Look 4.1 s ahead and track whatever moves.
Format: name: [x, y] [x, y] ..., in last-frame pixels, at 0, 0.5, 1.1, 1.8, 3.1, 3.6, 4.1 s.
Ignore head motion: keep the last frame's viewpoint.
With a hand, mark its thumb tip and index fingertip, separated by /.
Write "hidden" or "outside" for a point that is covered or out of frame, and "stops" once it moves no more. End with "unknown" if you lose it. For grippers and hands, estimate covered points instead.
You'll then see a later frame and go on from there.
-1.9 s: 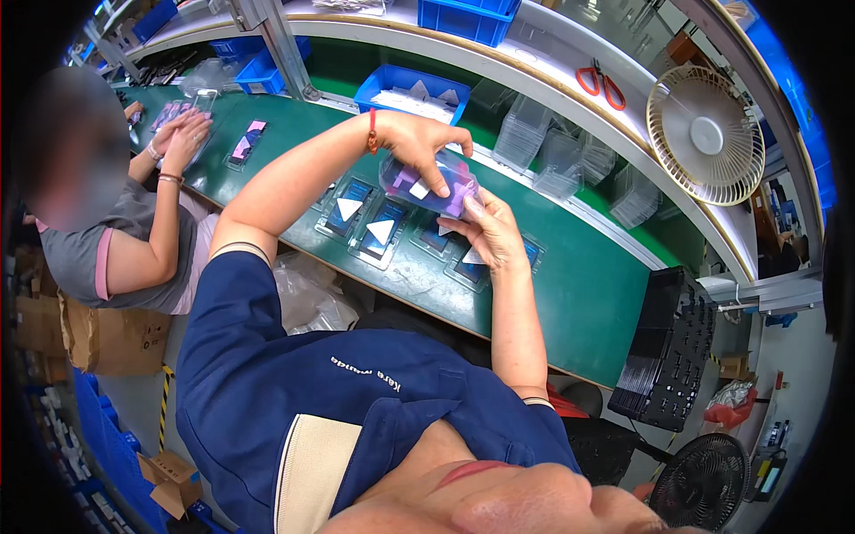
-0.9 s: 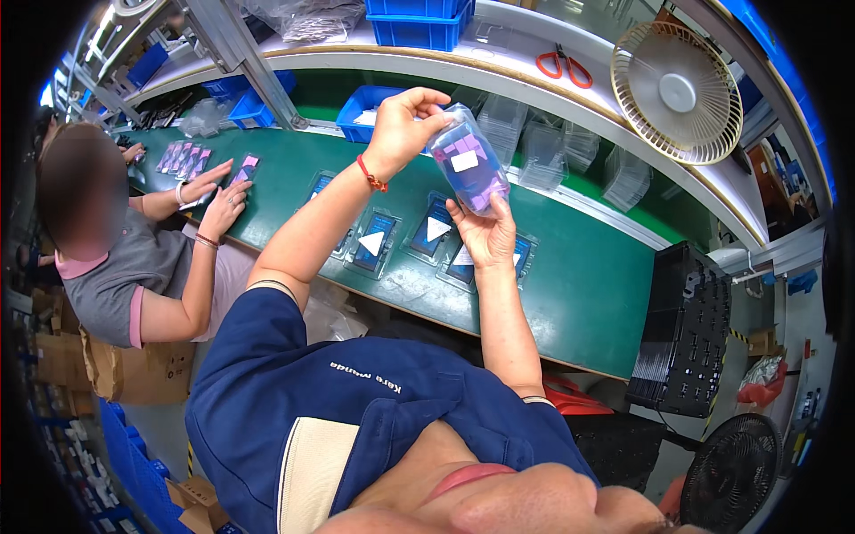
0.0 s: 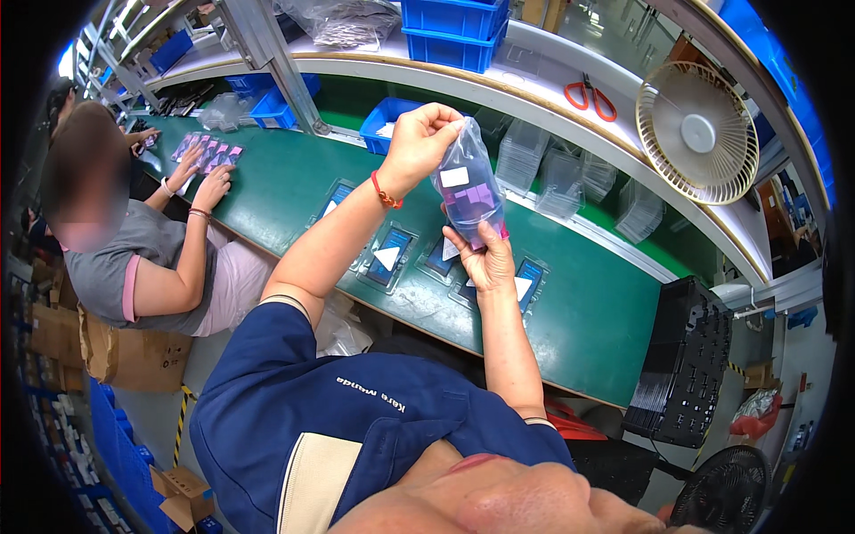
clear plastic bag: [468, 176] [353, 139] [355, 237] [256, 146] [297, 113] [278, 125] [266, 126]
stack of pink and dark blue adhesive strips: [474, 211] [468, 195] [323, 164] [240, 100] [270, 100] stops
left hand: [462, 123]/[463, 123] [299, 115]/[299, 103] [341, 159]/[348, 156] [255, 89]/[261, 89] [286, 94]/[284, 92] [268, 93]/[268, 89] [263, 87]/[267, 84]
right hand: [480, 222]/[479, 197] [482, 217]/[473, 205] [344, 174]/[355, 169] [469, 272]/[468, 251] [520, 265]/[520, 259] [529, 281]/[529, 270] [533, 285]/[533, 274]

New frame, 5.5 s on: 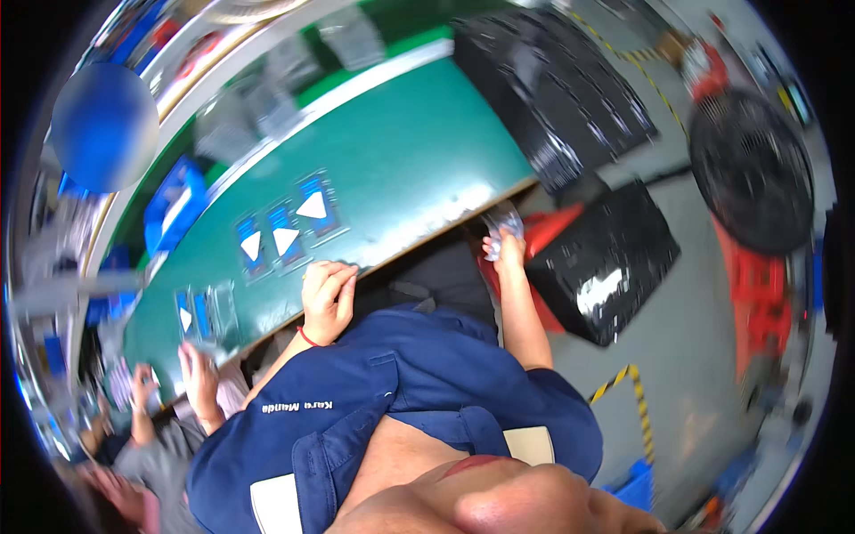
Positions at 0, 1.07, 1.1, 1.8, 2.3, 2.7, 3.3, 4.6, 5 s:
left hand: [352, 276]/[354, 271] [301, 293]/[287, 286] [301, 295]/[287, 288] [260, 307]/[240, 304] [233, 296]/[211, 298] [219, 299]/[202, 308] [187, 250]/[181, 250] [181, 176]/[184, 173] [175, 228]/[174, 232]
right hand: [502, 227]/[500, 224] [394, 264]/[374, 232] [374, 246]/[350, 202] unknown

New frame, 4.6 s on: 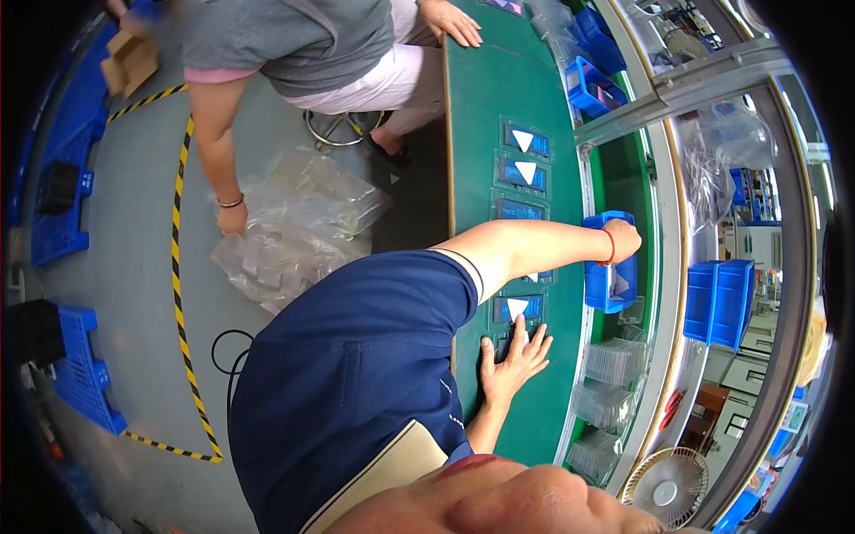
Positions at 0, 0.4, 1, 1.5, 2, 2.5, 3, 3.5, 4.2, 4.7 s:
left hand: [623, 249]/[622, 248] [598, 239]/[595, 230] [514, 287]/[527, 261] [509, 286]/[520, 255] [506, 291]/[517, 273] [503, 287]/[505, 272] [503, 280]/[500, 270] [504, 274]/[498, 270] [503, 275]/[498, 272] [498, 286]/[502, 281]

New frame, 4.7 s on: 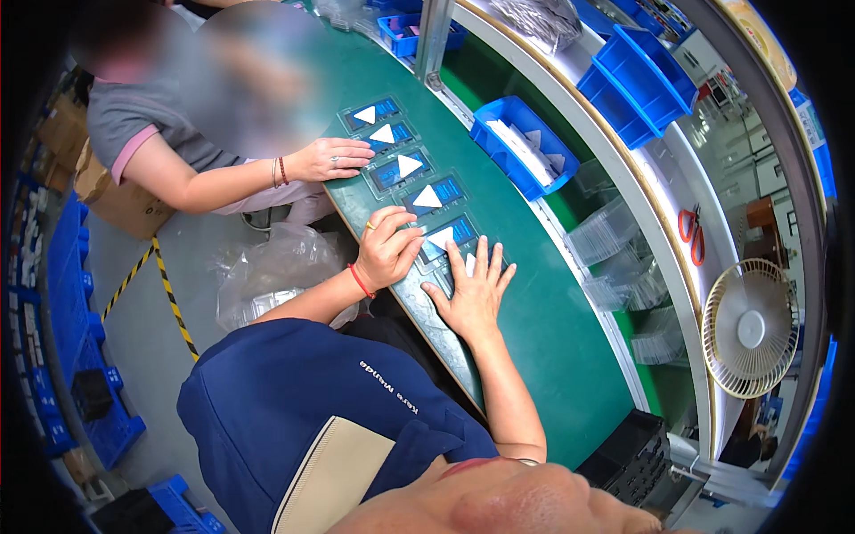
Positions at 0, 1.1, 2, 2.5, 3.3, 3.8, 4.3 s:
black moulded tray: [639, 461] [639, 461] outside outside outside stops
clear blister tray: hidden hidden hidden hidden hidden [590, 312] [590, 421]
left hand: [420, 241]/[419, 235] [429, 238]/[435, 229] [524, 352]/[530, 352] [521, 353]/[525, 350] [546, 356]/[550, 353] [566, 323]/[566, 317] [551, 342]/[545, 344]
right hand: [427, 286]/[455, 241] [579, 368]/[606, 363] outside [508, 513]/[510, 525] [596, 273]/[632, 279] [558, 331]/[593, 317] [562, 415]/[591, 428]

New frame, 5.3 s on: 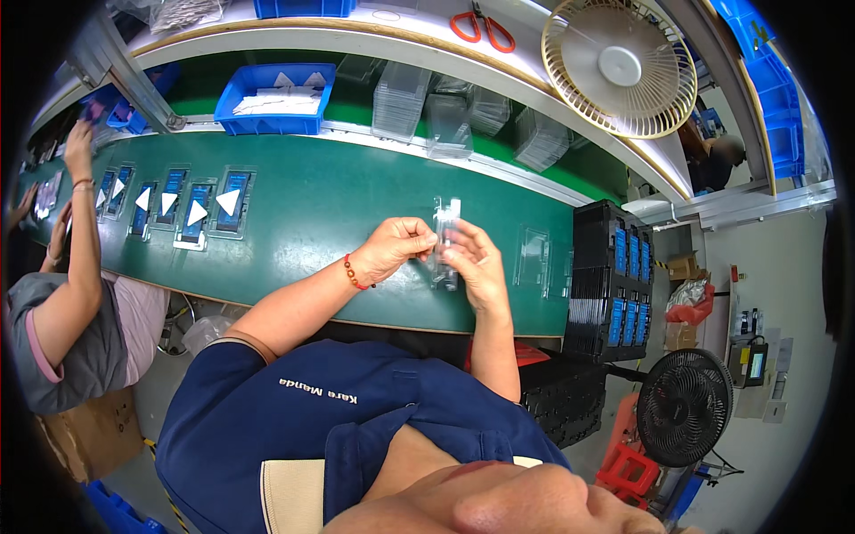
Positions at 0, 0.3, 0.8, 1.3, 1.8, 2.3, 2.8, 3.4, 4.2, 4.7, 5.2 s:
clear blister tray: [566, 274] [566, 274] [566, 274] [566, 274] [566, 274] [566, 274] [542, 253] stops
clear blister tray: [448, 243] [483, 232] stops
clear blister tray: hidden hidden hidden [440, 133] [363, 230] [392, 237] stops
clear blister tray: hidden hidden hidden [438, 133] [360, 231] [328, 218] [347, 215] stops
black phone battery with blue print: [643, 324] [643, 324] [643, 324] [643, 324] [643, 324] [643, 324] [643, 324] [636, 316] [628, 310] [646, 280] [639, 251]
left hand: [433, 239]/[431, 244] [432, 240]/[425, 230] [424, 231]/[419, 202] [404, 191]/[407, 188] [336, 223]/[337, 231] [304, 219]/[300, 219] [320, 210]/[315, 191] [304, 206]/[300, 193] [306, 209]/[306, 203] stops
right hand: [443, 254]/[456, 222] [472, 207]/[501, 180] [457, 85]/[456, 58] [450, 176]/[447, 164] [370, 271]/[378, 257] [431, 269]/[448, 243] [515, 251]/[542, 242] [639, 302]/[646, 307] [619, 304]/[628, 313] [630, 282]/[639, 286] [630, 241]/[643, 246]

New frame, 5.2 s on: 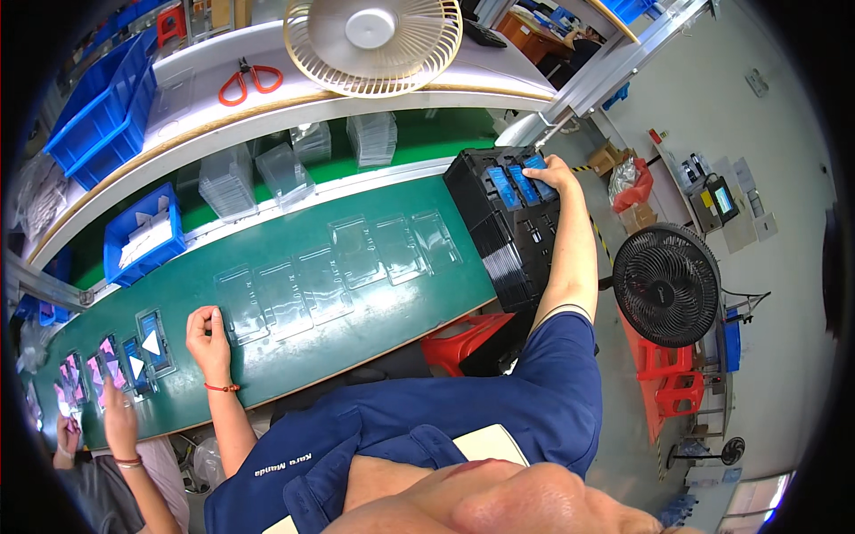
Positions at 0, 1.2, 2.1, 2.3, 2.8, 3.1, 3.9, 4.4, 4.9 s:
black phone battery with blue print: [537, 174] [501, 159] [240, 322] [247, 290] [231, 309] stops
black phone battery with blue print: hidden hidden [212, 361] [211, 362] [241, 341] [275, 306] [263, 302] stops
black phone battery with blue print: hidden hidden [228, 350] [225, 353] [253, 334] [254, 327] [321, 285] stops
black phone battery with blue print: [540, 182] hidden [221, 356] [219, 358] [239, 345] [239, 337] [296, 309] [358, 251] [352, 255]
black phone battery with blue print: [524, 184] hidden [245, 340] [241, 344] [264, 331] [257, 328] [290, 307] [303, 295] [420, 232]
black phone battery with blue print: [504, 188] hidden [241, 345] [237, 349] [257, 336] [251, 334] [279, 316] [284, 308] [315, 296]
left hand: [213, 311]/[214, 311] [224, 314]/[224, 312] [244, 353]/[237, 328] [235, 357]/[226, 329] [266, 347]/[260, 327] [268, 347]/[261, 322] [298, 330]/[291, 305] [304, 325]/[295, 295] [332, 313]/[318, 281]
right hand: [524, 170]/[541, 166] [487, 170]/[515, 160] [244, 295]/[241, 290] [249, 269]/[246, 259] [264, 325]/[243, 293] [291, 293]/[287, 265] [314, 289]/[320, 250] [359, 253]/[362, 213] [404, 235]/[409, 225]

